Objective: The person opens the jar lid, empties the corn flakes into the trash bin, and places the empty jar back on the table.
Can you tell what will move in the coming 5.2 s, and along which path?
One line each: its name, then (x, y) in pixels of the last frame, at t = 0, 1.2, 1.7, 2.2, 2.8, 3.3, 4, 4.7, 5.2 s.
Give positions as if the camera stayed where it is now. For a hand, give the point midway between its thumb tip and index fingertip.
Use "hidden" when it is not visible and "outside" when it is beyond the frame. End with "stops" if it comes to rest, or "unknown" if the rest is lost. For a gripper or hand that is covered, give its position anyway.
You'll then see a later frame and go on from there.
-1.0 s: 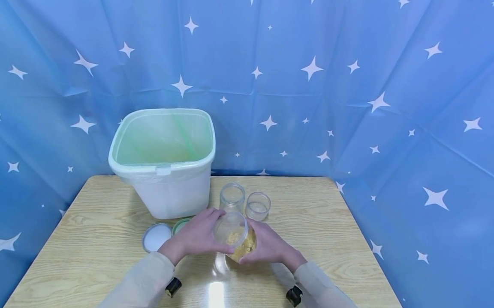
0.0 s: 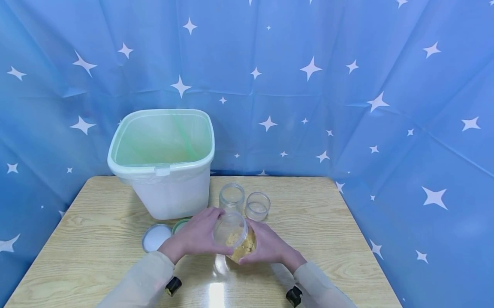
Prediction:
clear plastic jar: (240, 241) (241, 239) (242, 238) (247, 237) (253, 237) stops
clear round lid: (230, 230) (225, 224) (217, 226) (202, 227) (199, 237) (211, 248) (210, 253) (205, 259) (204, 260)
left hand: (235, 232) (231, 227) (223, 224) (208, 226) (209, 232) (221, 237) (217, 243) (211, 259) (208, 258)
right hand: (243, 241) (244, 240) (249, 241) (255, 240) (262, 242) (266, 241) stops

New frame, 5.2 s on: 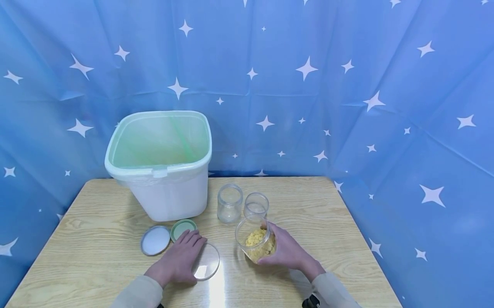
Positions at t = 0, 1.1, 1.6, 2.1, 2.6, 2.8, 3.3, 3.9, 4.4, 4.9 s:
clear plastic jar: (255, 239) (259, 234) (264, 226) (263, 212) (255, 193) (252, 186) (247, 169) (243, 148) (237, 136) (230, 127)
left hand: (207, 260) (188, 230) (161, 215) (133, 195) (118, 180) (119, 179) (117, 176) (121, 173) unknown
right hand: (265, 242) (268, 238) (272, 231) (271, 217) (264, 198) (261, 191) (257, 174) (255, 154) (249, 143) (242, 130)

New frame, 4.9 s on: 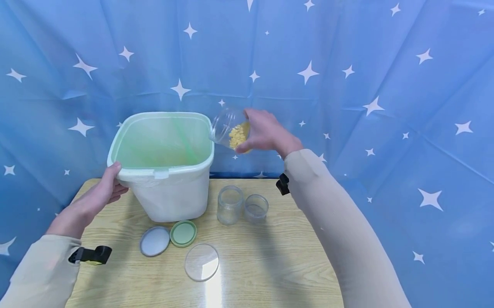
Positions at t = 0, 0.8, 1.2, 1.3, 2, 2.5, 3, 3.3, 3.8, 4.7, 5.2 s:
clear plastic jar: (232, 129) (221, 121) (215, 122) (214, 123) (211, 123) (207, 123) (206, 124) (205, 124) stops
right hand: (244, 132) (230, 119) (224, 120) (223, 120) (220, 120) (217, 117) unknown

